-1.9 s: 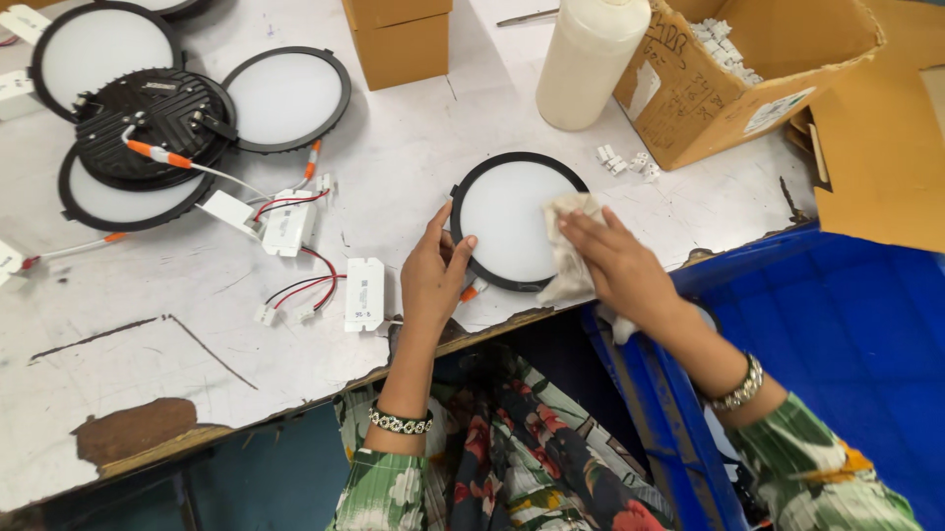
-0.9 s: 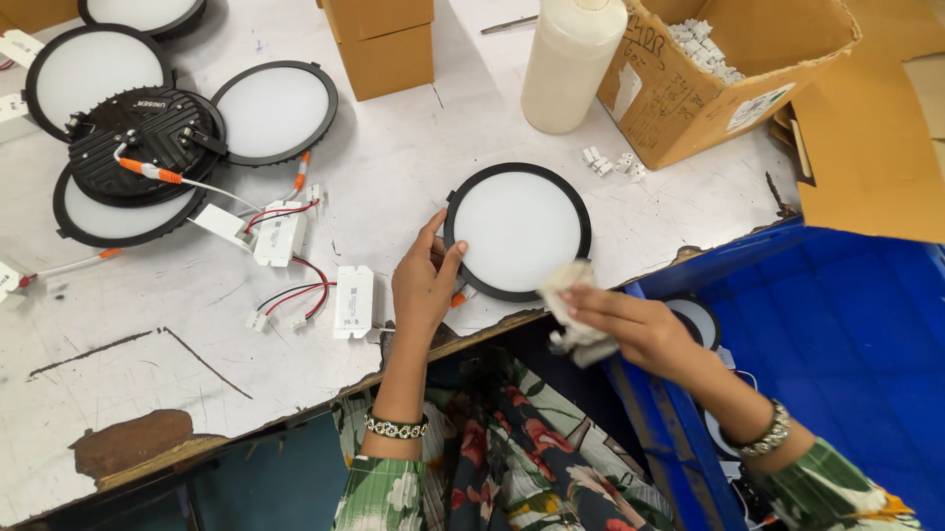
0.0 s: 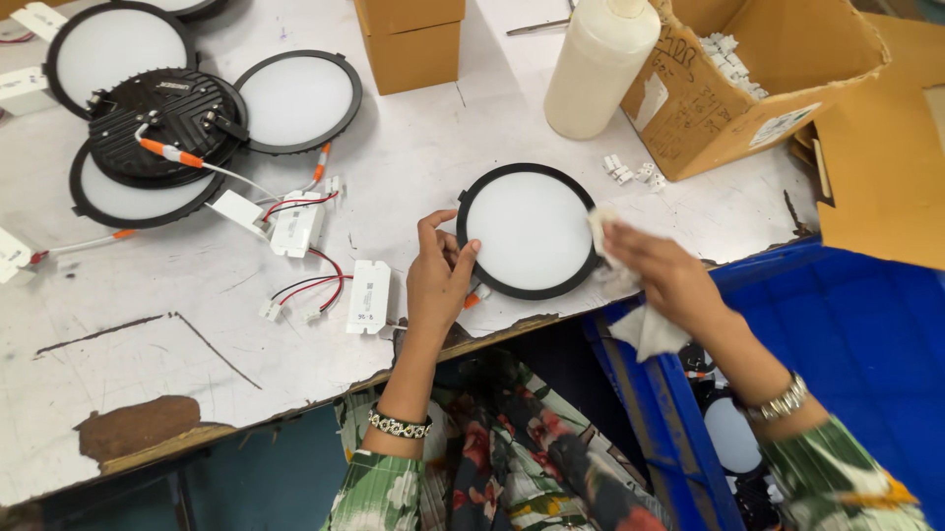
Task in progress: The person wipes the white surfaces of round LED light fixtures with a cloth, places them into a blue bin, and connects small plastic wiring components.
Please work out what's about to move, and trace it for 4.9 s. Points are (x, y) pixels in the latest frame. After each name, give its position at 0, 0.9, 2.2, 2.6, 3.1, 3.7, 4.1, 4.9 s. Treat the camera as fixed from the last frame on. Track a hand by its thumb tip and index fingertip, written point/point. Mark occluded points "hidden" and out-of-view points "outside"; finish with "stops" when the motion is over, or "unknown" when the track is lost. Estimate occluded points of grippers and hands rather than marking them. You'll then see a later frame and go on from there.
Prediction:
round LED light with black rim and wired driver: (529, 230) (523, 223) (529, 217) (528, 223) (532, 219) (526, 220) (532, 218) (484, 234)
off-white wiping cloth: (626, 283) (479, 204) (495, 200) (594, 236) (495, 258) (550, 197) (594, 279) (591, 349)
left hand: (477, 242)/(451, 215) (442, 239)/(426, 206) (476, 232)/(448, 207) (477, 237)/(456, 210) (454, 226)/(456, 210) (479, 239)/(453, 207) (480, 241)/(456, 208) (425, 237)/(405, 226)
right hand: (652, 268)/(604, 242) (486, 231)/(455, 203) (506, 210)/(479, 178) (618, 246)/(588, 211) (507, 288)/(469, 257) (552, 202)/(523, 167) (613, 306)/(584, 276) (612, 339)/(580, 332)

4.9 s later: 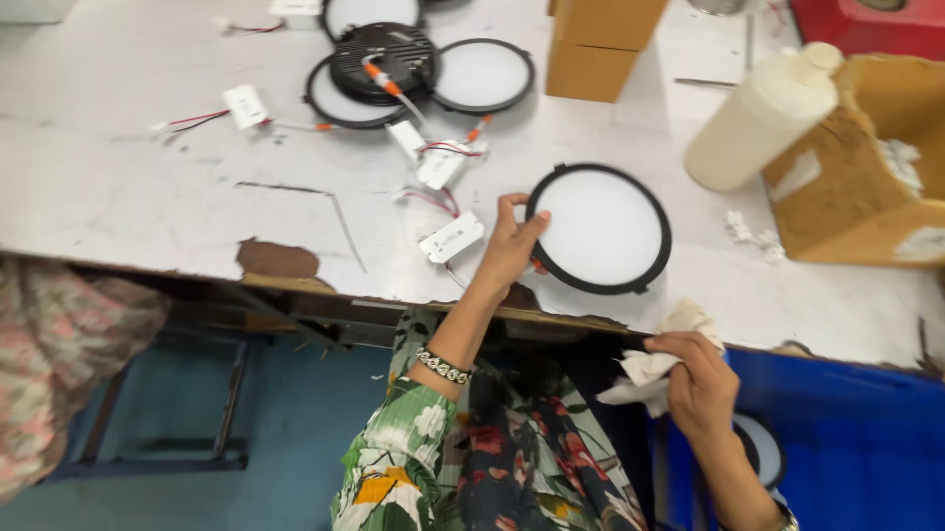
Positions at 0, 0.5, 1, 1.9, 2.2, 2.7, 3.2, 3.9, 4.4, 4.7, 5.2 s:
round LED light with black rim and wired driver: (598, 227) (181, 128) (166, 113) hidden hidden hidden hidden hidden hidden hidden hidden
off-white wiping cloth: (661, 361) (657, 348) (664, 356) (690, 365) (695, 383) (703, 379) (699, 389) (650, 386) (688, 375) (599, 422) (600, 430)
left hand: (547, 211)/(531, 199) (158, 170)/(128, 183) (171, 146)/(123, 152) (635, 324)/(678, 291) (675, 384)/(703, 324) (624, 329)/(669, 293) (625, 344)/(668, 308) (604, 341)/(666, 321) (604, 342)/(672, 323) (588, 329)/(662, 319) (604, 334)/(664, 324)
right hand: (685, 360)/(656, 341) (695, 341)/(668, 324) (702, 354)/(674, 330) (706, 360)/(718, 327) (710, 353)/(701, 341) (716, 361)/(717, 343) (739, 350)/(716, 348) (653, 371)/(666, 367) (687, 354)/(708, 354) (602, 403)/(614, 395) (595, 413)/(610, 401)

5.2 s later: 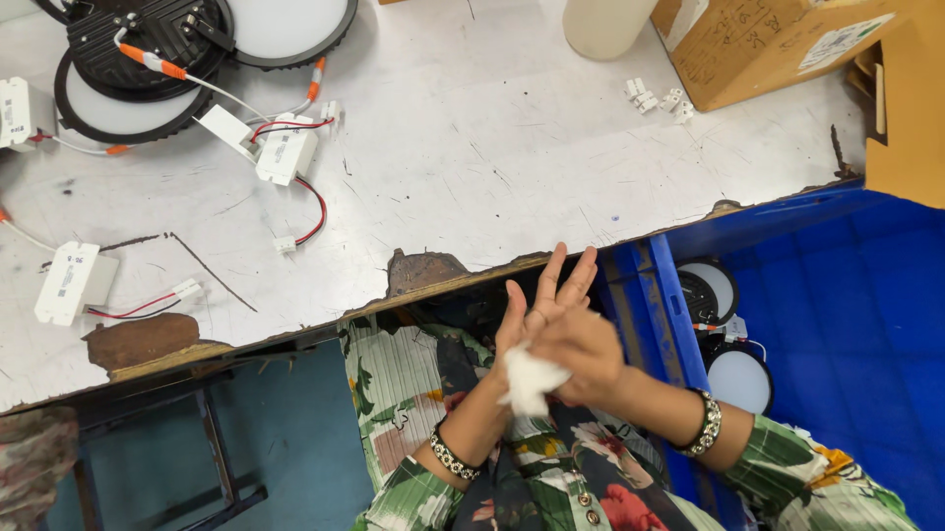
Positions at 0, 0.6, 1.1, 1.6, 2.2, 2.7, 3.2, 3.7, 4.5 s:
round LED light with black rim and wired driver: hidden hidden hidden (649, 443) (656, 438) (704, 408) (800, 464) (789, 452) (444, 113)
off-white wiping cloth: (532, 378) (690, 275) (600, 152) (604, 144) stops
left hand: (503, 282)/(568, 241) (536, 328)/(555, 305) (528, 350)/(532, 333) (549, 326)/(550, 317) (586, 340)/(587, 319) (606, 372)/(608, 352) (629, 480)/(635, 308) (590, 379)/(583, 324) (396, 292)/(378, 242)
right hand: (523, 361)/(531, 347) (707, 252)/(701, 230) (603, 197)/(640, 138) (780, 466)/(784, 475) (655, 446)/(676, 440) (750, 410)/(736, 400) (892, 457)/(790, 419) (738, 309)/(667, 273) (524, 42)/(532, 15)

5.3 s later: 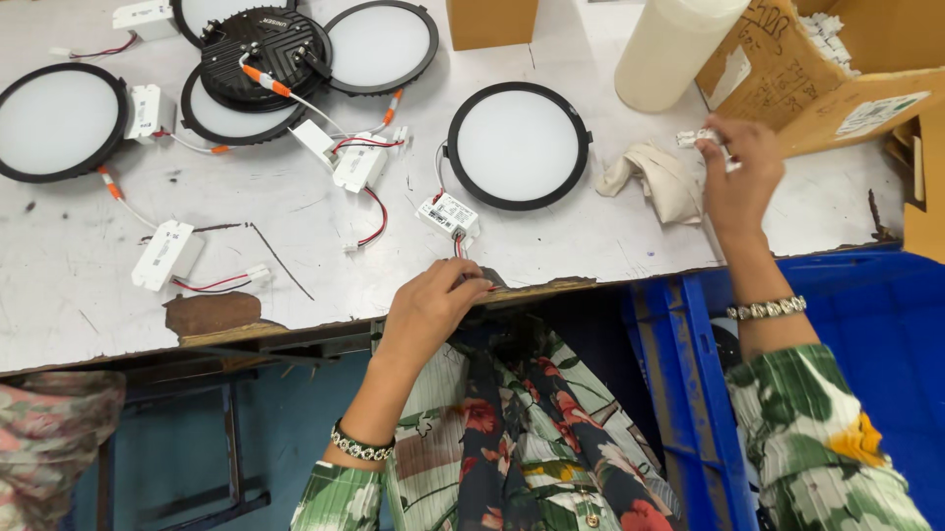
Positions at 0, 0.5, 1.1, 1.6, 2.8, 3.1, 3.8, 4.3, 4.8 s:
off-white wiping cloth: (656, 180) (656, 180) (656, 180) (656, 180) (656, 180) (656, 180) (656, 180) (656, 180) (628, 159)
small white wire connector: (707, 137) (533, 258) (529, 266) (524, 268) (526, 267) (526, 268) (523, 269) (520, 268) (513, 261)
left hand: (484, 293)/(484, 284) (495, 265)/(491, 257) (503, 267)/(495, 259) (504, 271)/(497, 261) (503, 270)/(498, 263) (502, 267)/(499, 261) (503, 267)/(500, 263) (507, 266)/(505, 262) (440, 241)/(442, 239)
right hand: (701, 143)/(709, 124) (531, 265)/(529, 247) (528, 273)/(528, 254) (527, 271)/(521, 256) (530, 272)/(521, 262) (530, 271)/(520, 258) (526, 271)/(520, 260) (522, 273)/(519, 262) (619, 166)/(653, 122)

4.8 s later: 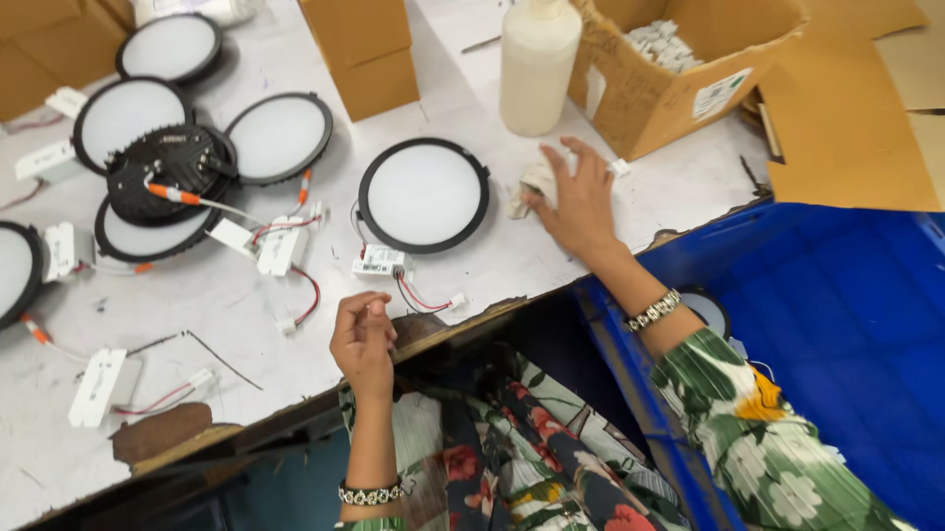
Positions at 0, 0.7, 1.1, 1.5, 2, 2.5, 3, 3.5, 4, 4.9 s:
off-white wiping cloth: (537, 186) (560, 19) outside (552, 29) (533, 15) (536, 68) (419, 183) (433, 162) (434, 244) (477, 195)
translucent white plastic bottle: (537, 65) (526, 60) (527, 61) (512, 86) (504, 95) (491, 84) stops
left hand: (379, 304)/(382, 301) (401, 302)/(403, 300) (406, 302)/(406, 299) (407, 309)/(407, 307) (410, 306)/(407, 305) (401, 301)/(403, 299) (364, 195)/(352, 189) (368, 208)/(368, 205) (376, 215)/(366, 212) (382, 226)/(376, 234)
right hand: (528, 195)/(545, 152) outside (507, 70)/outside (490, 102)/(535, 23) (501, 97)/(536, 22) (559, 11)/(536, 2) (416, 182)/(403, 172) (443, 174)/(431, 146) (445, 254)/(422, 229) (453, 172)/(432, 168)

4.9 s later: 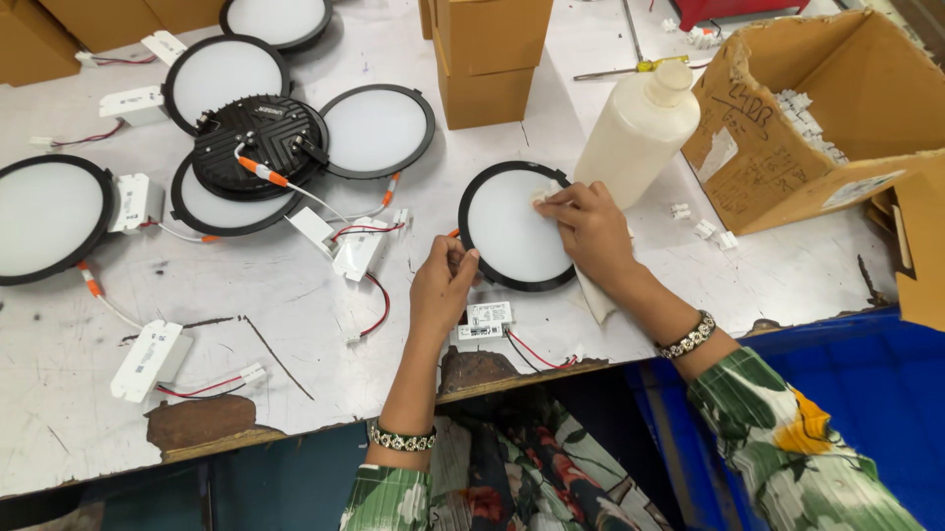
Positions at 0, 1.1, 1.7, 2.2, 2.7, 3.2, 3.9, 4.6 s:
round LED light with black rim and wired driver: (521, 226) (515, 228) (504, 227) (507, 238) (511, 237) (511, 235) (510, 240) (510, 242)
off-white wiping cloth: (579, 243) (599, 251) (570, 267) (567, 264) (553, 242) (560, 247) (553, 252) (546, 255)
left hand: (475, 254)/(465, 260) (468, 253)/(459, 258) (469, 253)/(448, 237) (473, 261)/(453, 225) stops
right hand: (560, 215)/(541, 206) (575, 212)/(559, 198) (563, 258)/(534, 233) (524, 213)/(506, 195) (531, 188)/(513, 175) (541, 189)/(520, 174) (529, 202)/(507, 187) (513, 195)/(492, 181)

